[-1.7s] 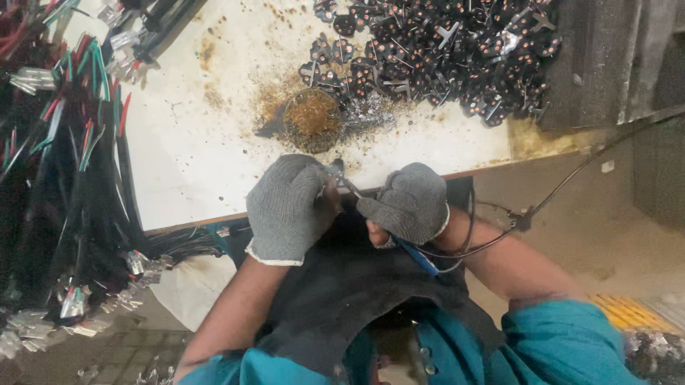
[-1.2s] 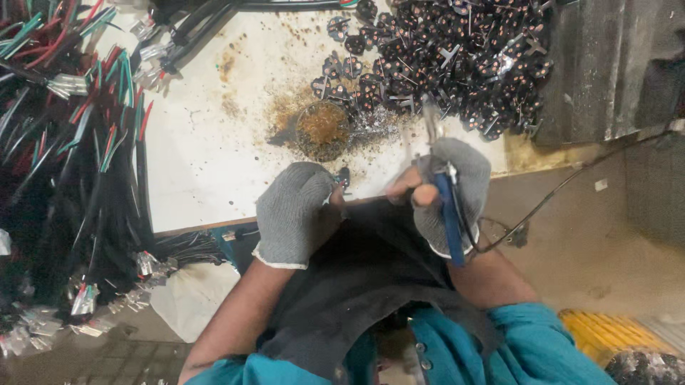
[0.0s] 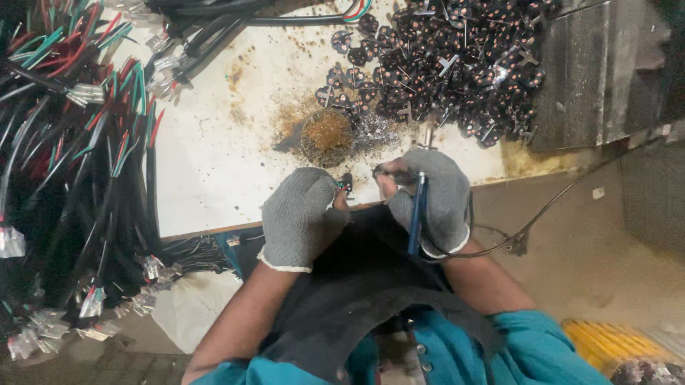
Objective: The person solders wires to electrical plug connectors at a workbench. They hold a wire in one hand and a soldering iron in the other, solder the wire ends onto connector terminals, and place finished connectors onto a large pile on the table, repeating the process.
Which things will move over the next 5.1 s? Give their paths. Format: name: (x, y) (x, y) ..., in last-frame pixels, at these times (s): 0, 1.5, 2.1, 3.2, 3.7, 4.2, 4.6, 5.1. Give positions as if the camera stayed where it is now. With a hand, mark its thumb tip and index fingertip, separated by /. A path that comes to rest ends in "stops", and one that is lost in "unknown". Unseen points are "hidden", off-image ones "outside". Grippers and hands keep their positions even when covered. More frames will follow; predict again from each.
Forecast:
blue-handled soldering iron: (421, 190) (436, 218) (435, 217) (427, 209) (410, 224) (411, 232) stops
black cable with round connector attached: (338, 187) (370, 195) (339, 221) hidden hidden hidden hidden hidden
round black connector: (379, 172) (381, 171) (381, 171) (380, 199) (358, 192) (365, 195) stops
left hand: (341, 195)/(334, 192) (370, 200)/(364, 202) (318, 247)/(318, 231) (369, 222)/(378, 184) (345, 194)/(354, 177) (344, 212)/(360, 184) (353, 220)/(367, 185) (355, 218)/(362, 188)
right hand: (382, 181)/(392, 173) (412, 203)/(388, 198) (408, 197)/(395, 190) (388, 208)/(394, 192) (390, 235)/(396, 237) (396, 236)/(408, 237) (396, 237)/(398, 238) (401, 231)/(393, 241)

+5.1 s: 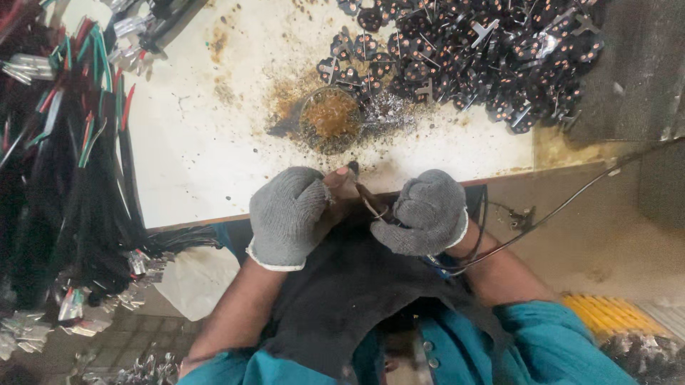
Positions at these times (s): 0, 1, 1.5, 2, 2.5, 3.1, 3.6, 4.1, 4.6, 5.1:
blue-handled soldering iron: (394, 227) (438, 214) (441, 190) (403, 175) (408, 182) (426, 196) (409, 203) (429, 193) (431, 192) (415, 178)
round black connector: (349, 188) (338, 188) (356, 184) (352, 166) (369, 162) stops
black cable with red and green wires: hidden hidden hidden hidden (76, 322) (356, 202) (348, 230) (344, 217) (341, 211) (283, 143)
left hand: (336, 211)/(343, 179) (343, 202)/(330, 178) (351, 209)/(341, 188) (110, 211)/(82, 199) (158, 285)/(136, 275) (356, 213)/(349, 206) (336, 247)/(330, 228) (348, 228)/(352, 208) (346, 219)/(351, 203) (295, 141)/(284, 142)
right hand: (387, 225)/(377, 238) (404, 223)/(405, 199) (385, 167)/(388, 164) (353, 166)/(380, 162) (353, 182)/(381, 175) (363, 198)/(365, 192) (364, 216)/(369, 208) (368, 207)/(375, 198) (367, 200)/(375, 194) (369, 178)/(387, 177)

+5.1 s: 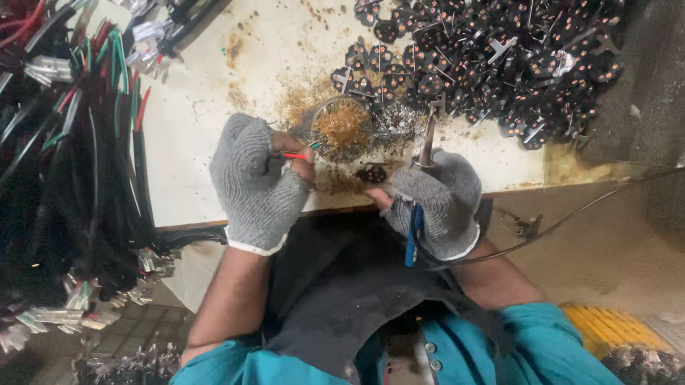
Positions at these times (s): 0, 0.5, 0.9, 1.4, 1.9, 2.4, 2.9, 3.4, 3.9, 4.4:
blue-handled soldering iron: (420, 192) (416, 194) (415, 194) (436, 221) (420, 243) (407, 239) (411, 240) (417, 239) (413, 240) (421, 239)
round black connector: (374, 173) (371, 174) (370, 170) (360, 184) stops
black cable with red and green wires: (291, 154) (290, 149) (297, 142) (348, 206) (353, 204) stops
left hand: (303, 152)/(291, 154) (306, 149)/(298, 148) (304, 142)/(297, 142) (349, 213)/(347, 200) (344, 205)/(347, 192) (350, 211)/(348, 189) (348, 206)/(350, 196) stops
right hand: (374, 190)/(392, 190) (374, 189)/(387, 188) (370, 184)/(385, 177) (399, 249)/(402, 194) (398, 238)/(394, 226) (400, 242)/(391, 225) (400, 239)/(393, 220) (401, 238)/(395, 216) (403, 236)/(401, 226) (406, 238)/(401, 221)

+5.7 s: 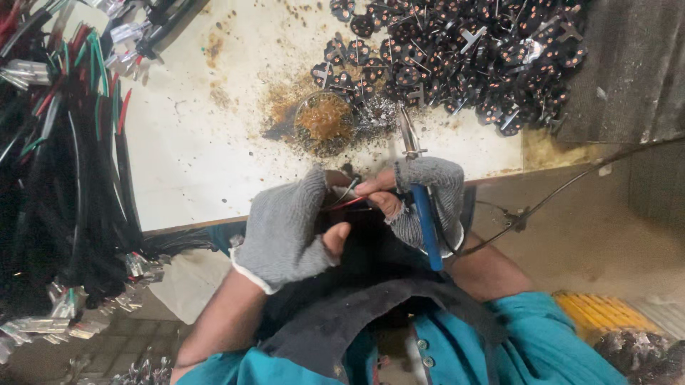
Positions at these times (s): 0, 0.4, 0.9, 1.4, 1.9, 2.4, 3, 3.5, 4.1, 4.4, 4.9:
round black connector: (355, 182) (332, 171) (338, 165) (339, 165) (333, 159) (333, 159) (263, 90) (260, 85) (256, 82) (247, 92) (359, 203)
black cable with red and green wires: (337, 203) (331, 200) (338, 196) (338, 198) (332, 197) (331, 194) (267, 135) (264, 135) (261, 130) (254, 144) (333, 228)
left hand: (348, 218)/(340, 186) (337, 212)/(331, 210) (342, 206)/(337, 204) (341, 213)/(338, 207) (351, 209)/(343, 204) (351, 207)/(342, 205) (293, 140)/(280, 144) (289, 135)/(280, 142) (289, 133)/(277, 140) (285, 139)/(273, 149) (352, 255)/(337, 252)
right hand: (366, 189)/(364, 185) (376, 199)/(372, 190) (358, 204)/(363, 191) (359, 202)/(365, 199) (359, 205)/(365, 199) (360, 206)/(366, 199) (362, 195)/(367, 193) (363, 198)/(366, 193) (360, 197)/(365, 194) (361, 200)/(367, 192) (359, 220)/(368, 191)

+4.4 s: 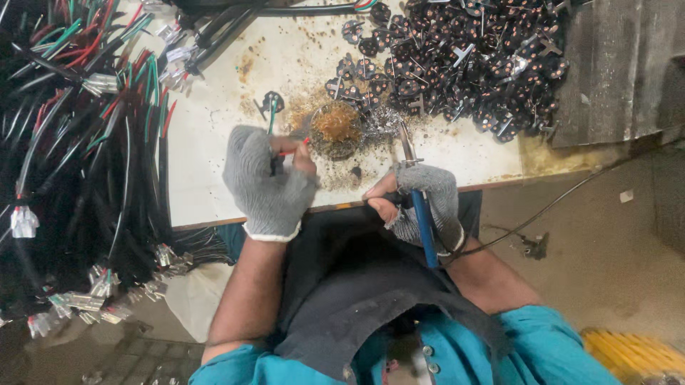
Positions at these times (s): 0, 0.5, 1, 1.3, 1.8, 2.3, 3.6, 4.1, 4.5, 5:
blue-handled soldering iron: (416, 195) (423, 208) (395, 202) (395, 204) (394, 204) (409, 235) (407, 233) (410, 236) (405, 240) (405, 240)
round black connector: (272, 103) (369, 206) (354, 188) (354, 185) stops
black cable with red and green wires: (276, 145) (344, 227) (338, 194) (341, 189) stops
left hand: (303, 143)/(292, 150) (360, 252)/(346, 249) (344, 203)/(334, 199) (339, 201)/(337, 194) (348, 194)/(338, 193) stops
right hand: (369, 200)/(375, 194) (368, 222)/(376, 194) (359, 197)/(364, 181) (364, 194)/(369, 183) (359, 193)/(363, 184) (382, 230)/(381, 218) (387, 231)/(383, 214) (390, 235)/(385, 221) (386, 227)/(400, 224) (393, 238)/(387, 228)

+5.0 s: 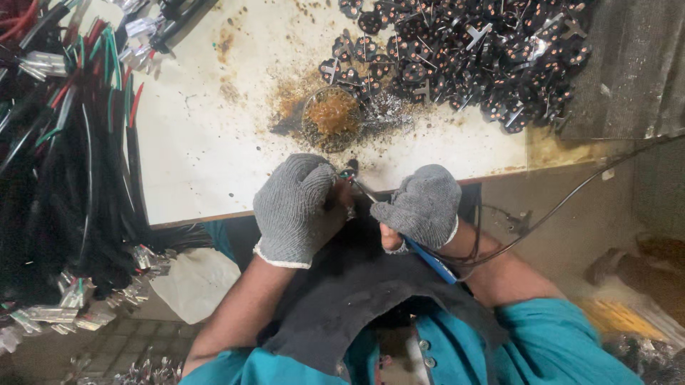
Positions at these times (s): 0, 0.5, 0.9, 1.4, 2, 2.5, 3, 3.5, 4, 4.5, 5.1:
blue-handled soldering iron: (400, 230) (420, 212) (419, 206) (439, 179) (464, 119) (455, 164) (408, 198) (387, 181) (404, 187) (400, 183) (406, 173)
black cable with red and green wires: (337, 178) (338, 178) (337, 177) (337, 178) (337, 175) (338, 177) (339, 177) (339, 176) (313, 221) hidden hidden
round black connector: hidden hidden hidden hidden hidden (396, 146) (367, 181) (368, 167) (369, 152) (369, 154) (365, 160)
left hand: (345, 189)/(331, 183) (343, 185)/(332, 180) (343, 180)/(333, 179) (341, 180)/(333, 178) (344, 184)/(332, 180) (344, 183)/(334, 180) (342, 182)/(336, 175) (342, 184)/(332, 180) (308, 227)/(299, 203) (415, 72)/outside (487, 331)/(512, 307)
right hand: (388, 228)/(382, 217) (389, 202)/(390, 184) (383, 197)/(384, 181) (401, 184)/(415, 148) (418, 107)/(462, 73) (411, 153)/(424, 150) (374, 183)/(377, 179) (370, 170)/(362, 157) (369, 173)/(382, 173) (382, 169)/(379, 166) (374, 172)/(373, 160)

